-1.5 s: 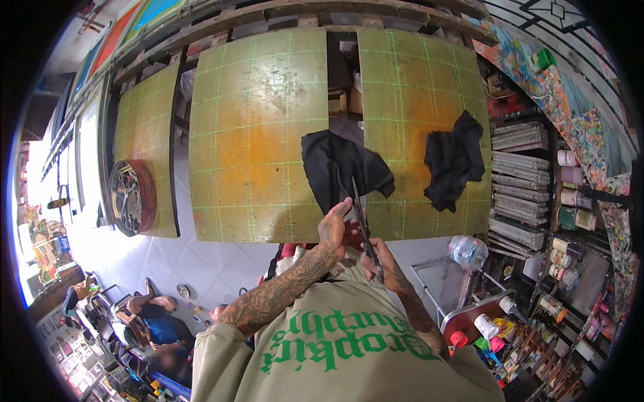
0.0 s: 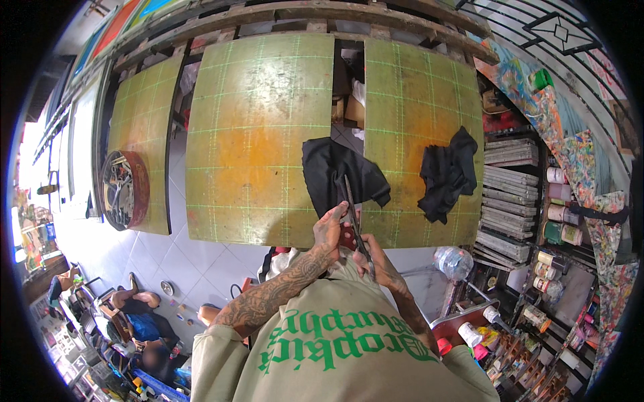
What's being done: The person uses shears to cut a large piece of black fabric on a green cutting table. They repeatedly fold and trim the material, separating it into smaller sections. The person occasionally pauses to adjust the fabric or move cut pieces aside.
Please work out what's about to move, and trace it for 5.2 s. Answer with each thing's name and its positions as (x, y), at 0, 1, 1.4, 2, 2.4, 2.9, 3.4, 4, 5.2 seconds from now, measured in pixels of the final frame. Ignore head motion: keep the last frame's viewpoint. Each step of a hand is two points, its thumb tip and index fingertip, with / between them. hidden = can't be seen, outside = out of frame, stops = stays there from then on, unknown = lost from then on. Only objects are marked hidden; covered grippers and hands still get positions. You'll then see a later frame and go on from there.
large metal shears: (356, 225) (352, 221) (350, 223) (349, 232) (363, 237) (376, 243) (377, 240) (392, 236) (454, 196)
small black fabric piece: (340, 176) (339, 174) (338, 172) (352, 169) (357, 196) (360, 208) (367, 213) (371, 211) (323, 263)
left hand: (345, 204)/(346, 211) (345, 205)/(346, 213) (344, 201)/(355, 211) (357, 185)/(379, 194) (372, 209)/(372, 225) (379, 227)/(379, 240) (384, 240)/(378, 224) (376, 242)/(375, 226) (331, 266)/(334, 257)
right hand: (353, 256)/(355, 241) (349, 246)/(352, 232) (355, 248)/(360, 233) (393, 256)/(373, 243) (429, 258)/(379, 258) (438, 263)/(387, 267) (440, 256)/(388, 263) (448, 255)/(398, 251) (490, 208)/(452, 187)

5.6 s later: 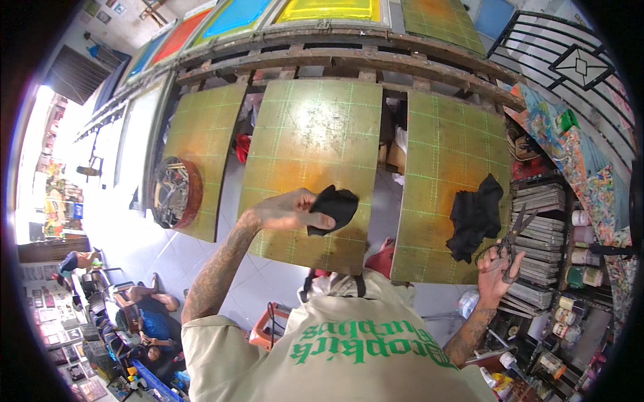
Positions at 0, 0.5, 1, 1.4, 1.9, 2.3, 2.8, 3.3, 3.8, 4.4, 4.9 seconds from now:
large metal shears: (511, 239) (498, 257) (480, 254) (477, 255) (487, 255) stops
small black fabric piece: (334, 209) (316, 214) (309, 212) stops
crumpled black fabric bundle: (475, 217) (475, 217) (475, 217) (475, 217) (475, 217) (475, 217) (475, 217) (468, 218) (500, 198) (473, 222) (464, 227)
left hand: (329, 227)/(324, 218) (313, 221)/(306, 202) (573, 359)/(587, 358) (615, 285)/(612, 300) (602, 269)/(599, 280) (600, 284)/(588, 306) (608, 308)/(579, 341) (540, 210)/(543, 241) (473, 160)/(486, 180) (466, 183)/(465, 188) (447, 204)/(448, 198)
right hand: (522, 256)/(503, 243) (485, 269)/(487, 268) (461, 275)/(483, 267) (462, 273)/(480, 266) (476, 231)/(482, 230) (462, 210)/(471, 217) (497, 203)/(501, 208) (489, 192)/(494, 191) (517, 187)/(515, 188) (482, 349)/(492, 341) (514, 233)/(518, 228)

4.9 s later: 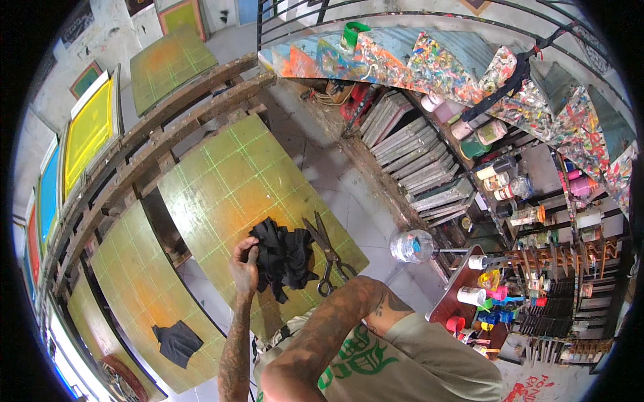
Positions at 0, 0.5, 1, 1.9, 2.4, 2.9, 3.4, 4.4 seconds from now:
left hand: (257, 247)/(255, 240) (260, 253)/(258, 244) (258, 253)/(255, 244) (204, 353)/(207, 306) (210, 375)/(212, 351) (208, 304)/(204, 291) (282, 290)/(273, 263) (281, 293)/(274, 268)
right hand: (274, 278)/(278, 267) (283, 276)/(286, 262) (283, 327)/(286, 310) (230, 396)/(228, 378) (210, 391)/(215, 375) outside unknown

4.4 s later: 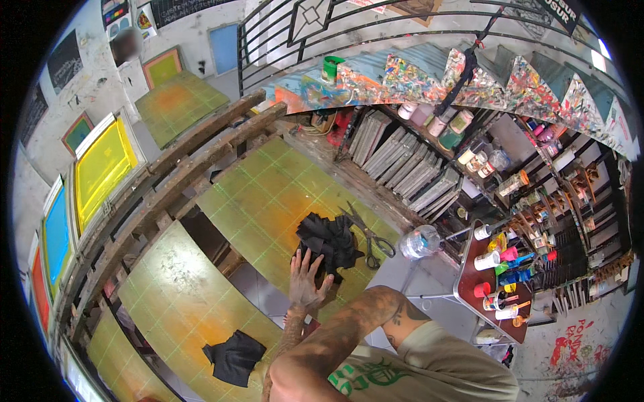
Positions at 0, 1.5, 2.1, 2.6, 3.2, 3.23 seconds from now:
left hand: (330, 277)/(319, 257) (326, 277)/(328, 245) outside outside (440, 321)/(504, 319) (435, 294)/(499, 300)
right hand: outside (323, 335)/(326, 307) (316, 326)/(313, 307) (340, 301)/(340, 294) (360, 315)/(362, 314) (364, 314)/(365, 313)

